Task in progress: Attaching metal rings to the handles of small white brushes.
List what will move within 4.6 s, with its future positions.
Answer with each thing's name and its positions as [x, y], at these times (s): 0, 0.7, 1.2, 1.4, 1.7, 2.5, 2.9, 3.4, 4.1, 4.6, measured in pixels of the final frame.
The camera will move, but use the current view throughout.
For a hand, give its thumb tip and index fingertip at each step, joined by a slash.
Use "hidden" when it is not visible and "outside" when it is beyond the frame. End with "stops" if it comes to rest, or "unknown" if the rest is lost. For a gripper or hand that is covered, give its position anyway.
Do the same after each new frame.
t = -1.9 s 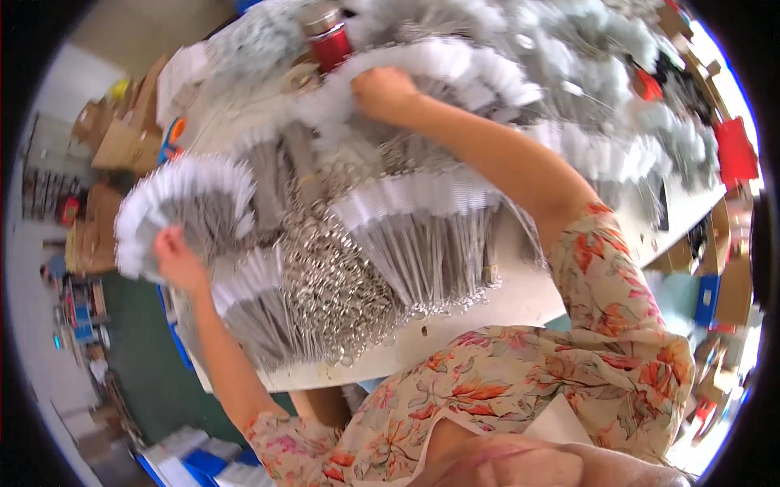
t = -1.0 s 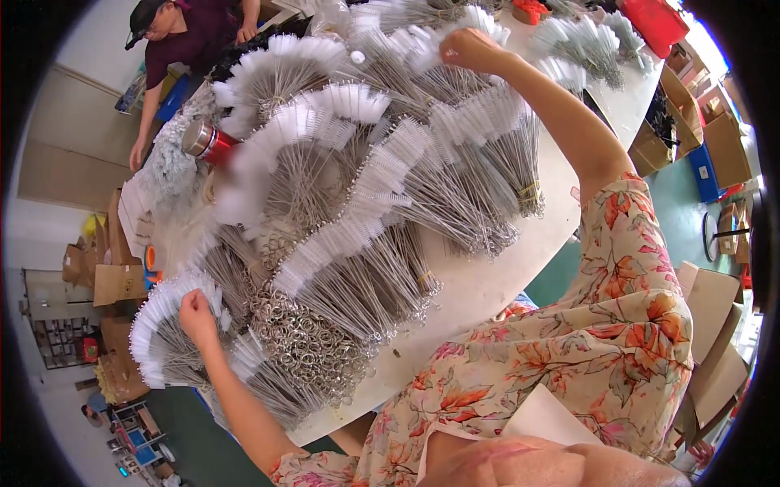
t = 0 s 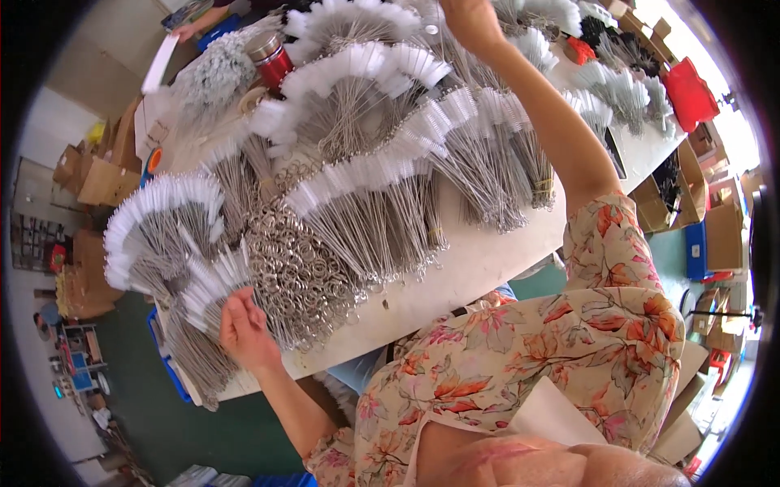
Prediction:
bunch of white wire brushes: [436, 18] [371, 301] [432, 257] [432, 283] [494, 223] [424, 257] [413, 275] [411, 272] [380, 275] [388, 279]
metal ring: hidden hidden hidden hidden hidden [338, 272] [348, 285] [343, 291] [330, 287] [334, 291]
small white wire brush: [217, 278] [347, 328] hidden hidden hidden hidden hidden hidden hidden hidden
left hand: [230, 299]/[244, 289] [345, 279]/[336, 274] [384, 318]/[333, 264] [385, 329]/[366, 303] [339, 285]/[332, 283] [324, 271]/[326, 278] [336, 280]/[345, 275] [337, 295]/[335, 280] [330, 303]/[315, 286] [325, 299]/[318, 278]
right hand: [439, 6]/[438, 5] [335, 242]/[327, 249] [369, 312]/[365, 309] [380, 307]/[383, 311] [428, 281]/[430, 281] [351, 275]/[351, 273] [360, 303]/[355, 300] [363, 310]/[355, 307] [333, 291]/[333, 296] [348, 299]/[346, 300]

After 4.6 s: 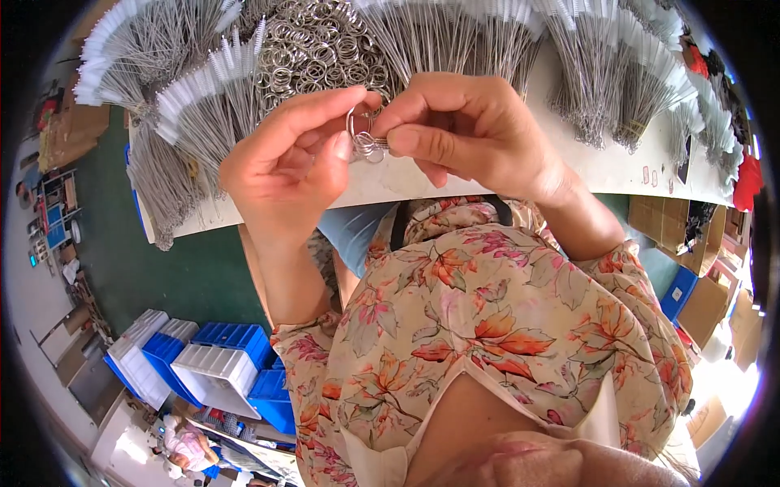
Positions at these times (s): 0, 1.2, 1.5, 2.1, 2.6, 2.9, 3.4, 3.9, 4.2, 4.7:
bunch of white wire brushes: [433, 140] [450, 155] [445, 155] [453, 159] [460, 164] stops
metal ring: [362, 125] [350, 164] [357, 159] [376, 151] [395, 194] stops
bunch of white wire brushes: hidden hidden hidden hidden hidden hidden hidden hidden [621, 17] outside
small white wire brush: hidden hidden hidden hidden [238, 90] [109, 144] [139, 189] [140, 183] [143, 199] [219, 69]
left hand: [347, 132]/[352, 90] [340, 175]/[333, 133] [349, 175]/[331, 127] [359, 162]/[359, 128] [247, 99]/[240, 103] [127, 149]/[127, 140] [154, 180]/[154, 185] [151, 185]/[154, 195] [150, 208]/[155, 201] [207, 77]/[231, 67]
right hand: [395, 144]/[387, 145] [393, 173]/[381, 164] [391, 156]/[378, 146] [409, 161]/[392, 154] [432, 95]/[422, 84] [408, 13]/[423, 8] [620, 17]/[617, 13] [569, 22]/[573, 17] [604, 19]/[605, 18] [615, 13]/[610, 10]

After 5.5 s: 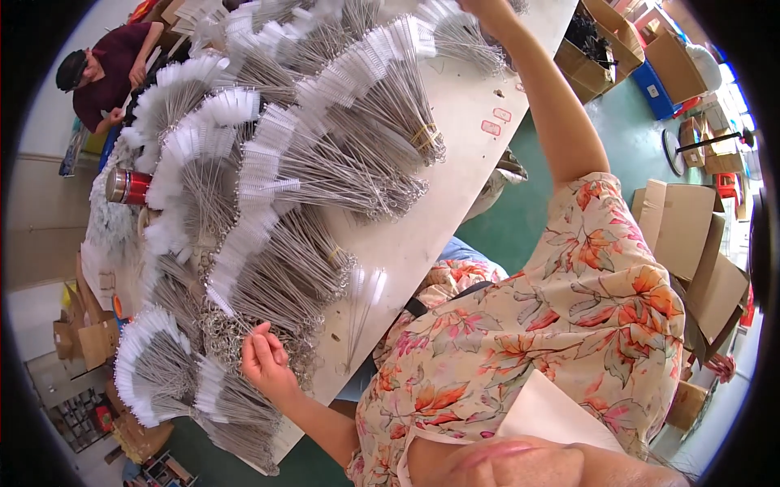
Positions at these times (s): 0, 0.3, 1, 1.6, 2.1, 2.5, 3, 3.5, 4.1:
bunch of white wire brushes: [361, 310] [361, 310] [361, 310] [361, 310] [361, 310] [363, 302] [331, 352] [307, 364] [314, 357]
metal ring: [342, 369] [342, 369] [342, 369] [342, 369] [340, 360] [339, 354] [314, 377] [275, 386] [273, 382]
bunch of white wire brushes: [407, 41] [437, 35] [239, 310] [308, 318] [375, 288] [394, 265] [341, 336] [281, 376] [282, 369]
small white wire brush: [244, 319] [247, 326] [223, 319] hidden hidden hidden hidden hidden hidden
left hand: [255, 337]/[266, 327] [259, 342]/[270, 333] [266, 304]/[253, 295] [280, 363]/[223, 360] [345, 358]/[326, 356] [336, 358]/[335, 362] [306, 386]/[294, 377] [277, 396]/[252, 392] [276, 393]/[252, 386]
right hand: outside [436, 41]/[440, 36] [253, 328]/[240, 317] [284, 329]/[290, 336] [367, 311]/[372, 308] [380, 294]/[372, 295] [328, 364]/[332, 364] [275, 392]/[276, 387] [275, 382]/[275, 382]

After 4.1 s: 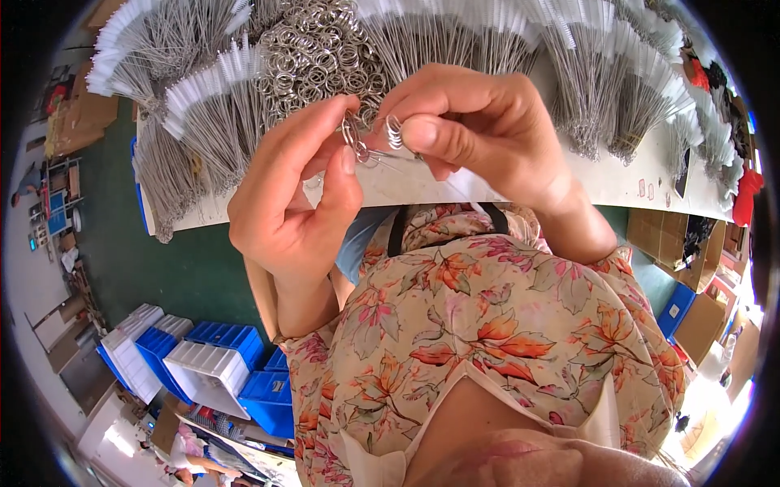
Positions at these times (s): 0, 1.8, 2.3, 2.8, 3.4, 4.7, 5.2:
bunch of white wire brushes: [417, 161] [389, 154] [363, 143] [364, 136] [392, 99] [333, 113] [333, 98]
metal ring: [351, 131] [363, 129] [344, 100] [312, 72] [296, 57] [303, 58] [282, 44]
bunch of white wire brushes: [451, 131] [425, 132] [418, 107] [418, 68] [403, 54] [328, 112] [325, 104]
left hand: [346, 148]/[336, 103] [346, 143]/[346, 102] [332, 102]/[335, 72] [306, 45]/[312, 44] [267, 36]/[295, 38] [252, 54]/[284, 33] [229, 50]/[265, 28]
right hand: [409, 132]/[393, 132] [386, 128]/[374, 117] [376, 109]/[364, 100] [358, 76]/[344, 67] [337, 58]/[323, 49] [312, 102]/[309, 78] [309, 86]/[309, 56]

